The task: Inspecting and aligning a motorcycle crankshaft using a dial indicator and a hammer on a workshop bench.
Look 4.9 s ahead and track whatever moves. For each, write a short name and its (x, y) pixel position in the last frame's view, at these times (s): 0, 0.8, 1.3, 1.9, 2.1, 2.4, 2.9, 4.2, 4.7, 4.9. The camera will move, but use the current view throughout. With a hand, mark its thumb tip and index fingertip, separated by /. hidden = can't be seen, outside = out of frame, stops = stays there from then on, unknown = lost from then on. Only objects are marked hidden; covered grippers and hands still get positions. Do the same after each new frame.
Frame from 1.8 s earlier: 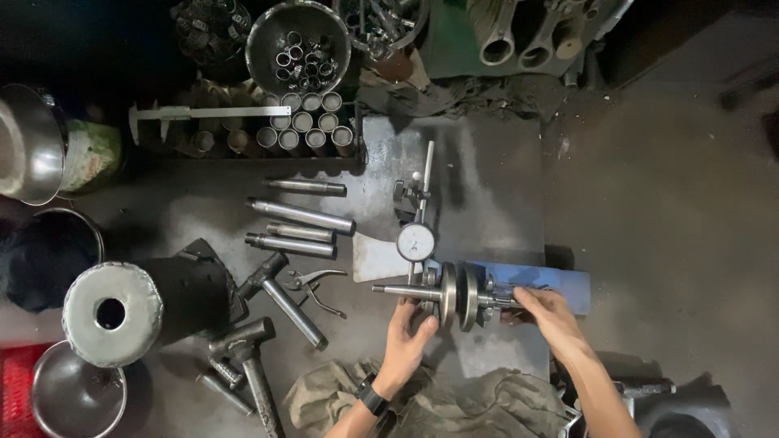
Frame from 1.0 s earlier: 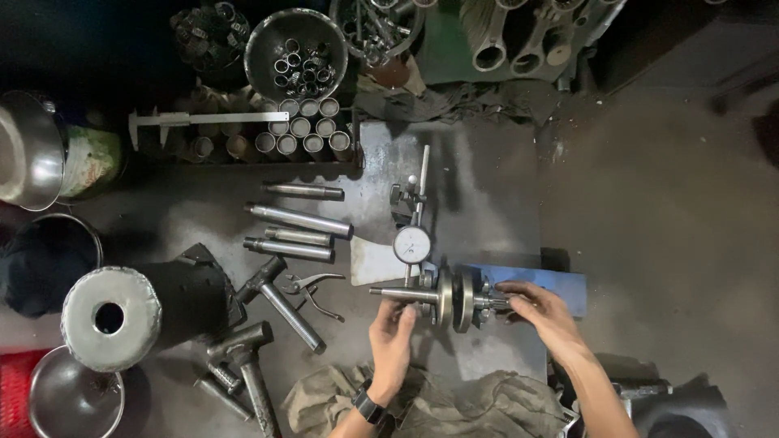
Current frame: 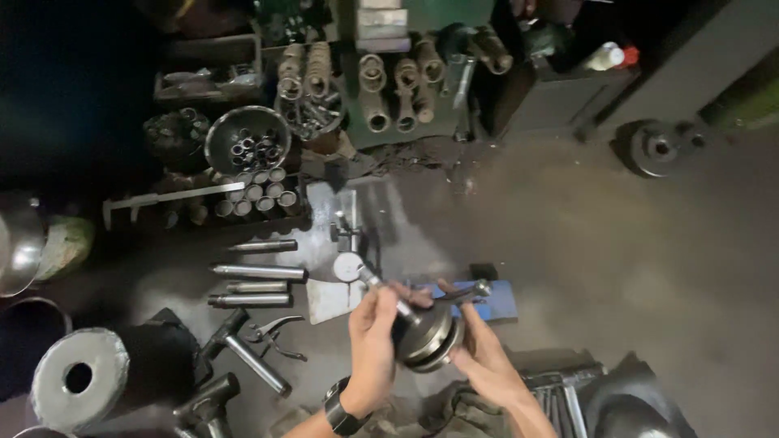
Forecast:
steel motorcycle crankshaft with connecting rod: (428, 335) outside (661, 426) (430, 330) (417, 328) (414, 325) (414, 325) (415, 332) stops
left hand: (390, 290)/(413, 299) (441, 333)/(442, 310) (449, 371)/(451, 359) (372, 345)/(375, 336) (367, 344)/(374, 346) (367, 340)/(373, 345) (371, 342)/(373, 340) (393, 355)/(391, 339) (394, 356)/(392, 342) (395, 356)/(393, 346)
right hand: (449, 348)/(450, 289) outside (647, 427)/(670, 405) (479, 344)/(468, 302) (462, 331)/(455, 306) (452, 327)/(448, 307) (453, 327)/(448, 305) (463, 327)/(460, 322) (464, 326)/(463, 323) (462, 333)/(461, 322)

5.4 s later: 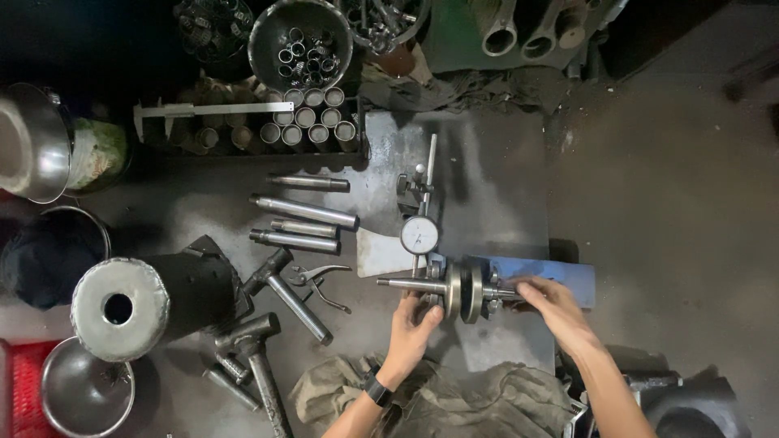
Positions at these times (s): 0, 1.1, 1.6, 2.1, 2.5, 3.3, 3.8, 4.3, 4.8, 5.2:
steel motorcycle crankshaft with connecting rod: (463, 290) (457, 290) (461, 289) (459, 290) (461, 287) (457, 275) (457, 275) (457, 275) (457, 275) (448, 281)
left hand: (438, 309)/(435, 289) (423, 310)/(421, 291) (421, 313)/(419, 294) (422, 315)/(418, 295) (422, 316)/(420, 295) (421, 312)/(419, 293) (418, 306)/(416, 287) (414, 296)/(414, 279) (420, 297)/(418, 278) (424, 299)/(415, 270)
right hand: (520, 287)/(513, 283) (511, 296)/(511, 287) (515, 288)/(504, 280) (518, 286)/(511, 283) (539, 270)/(516, 278) (485, 266)/(483, 269) (536, 264)/(546, 277) (527, 289)/(541, 285) (505, 293)/(503, 247) (473, 294)/(467, 257)

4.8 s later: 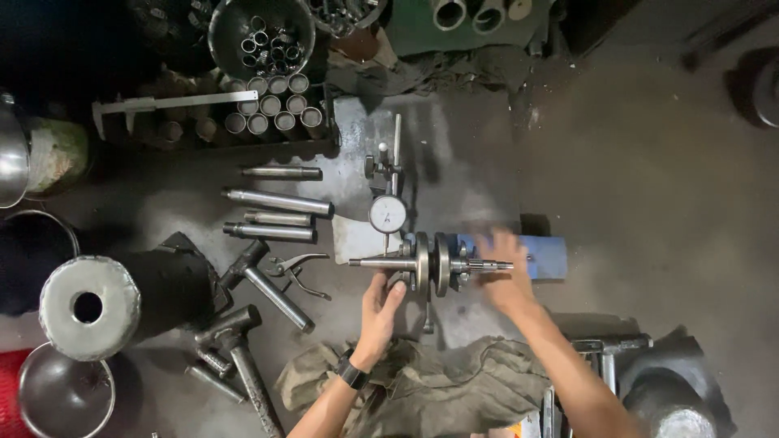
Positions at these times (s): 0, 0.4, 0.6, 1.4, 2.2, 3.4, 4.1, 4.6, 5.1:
right hand: (485, 276)/(479, 231) (456, 280)/(447, 245) (464, 288)/(444, 241) (467, 255)/(471, 225) (478, 269)/(478, 265) (478, 285)/(477, 254) (481, 272)/(480, 271) (486, 261)/(476, 254) (483, 261)/(476, 259)

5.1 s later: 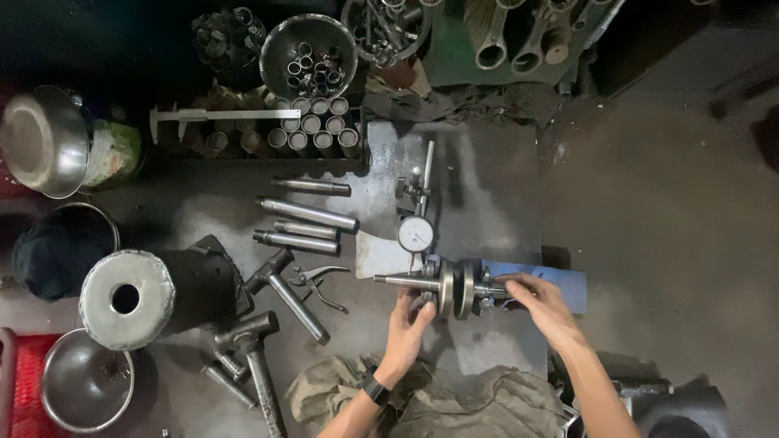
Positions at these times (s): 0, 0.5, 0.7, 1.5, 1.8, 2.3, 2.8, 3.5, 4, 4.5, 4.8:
steel motorcycle crankshaft with connecting rod: (456, 288) (454, 286) (455, 284) (471, 302) stops
left hand: (430, 306)/(419, 280) (429, 305)/(418, 280) (411, 302)/(410, 281) (410, 223)/(404, 180) stops
right hand: (508, 285)/(500, 282) (501, 293)/(500, 289) (507, 287)/(501, 282) (531, 302)/(522, 285) (534, 295)/(521, 289) (520, 312)/(519, 307) (528, 299)/(519, 296) (527, 298)/(518, 304) (520, 310)/(514, 295) (523, 307)/(521, 304) (517, 317)/(517, 297)

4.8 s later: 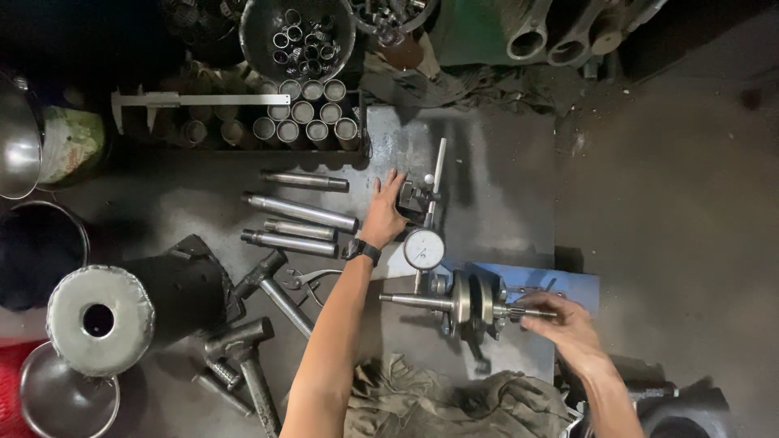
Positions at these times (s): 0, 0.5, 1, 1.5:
right hand: (523, 324)/(522, 302) (528, 310)/(521, 310) (530, 309)/(518, 297) (522, 316)/(519, 310)

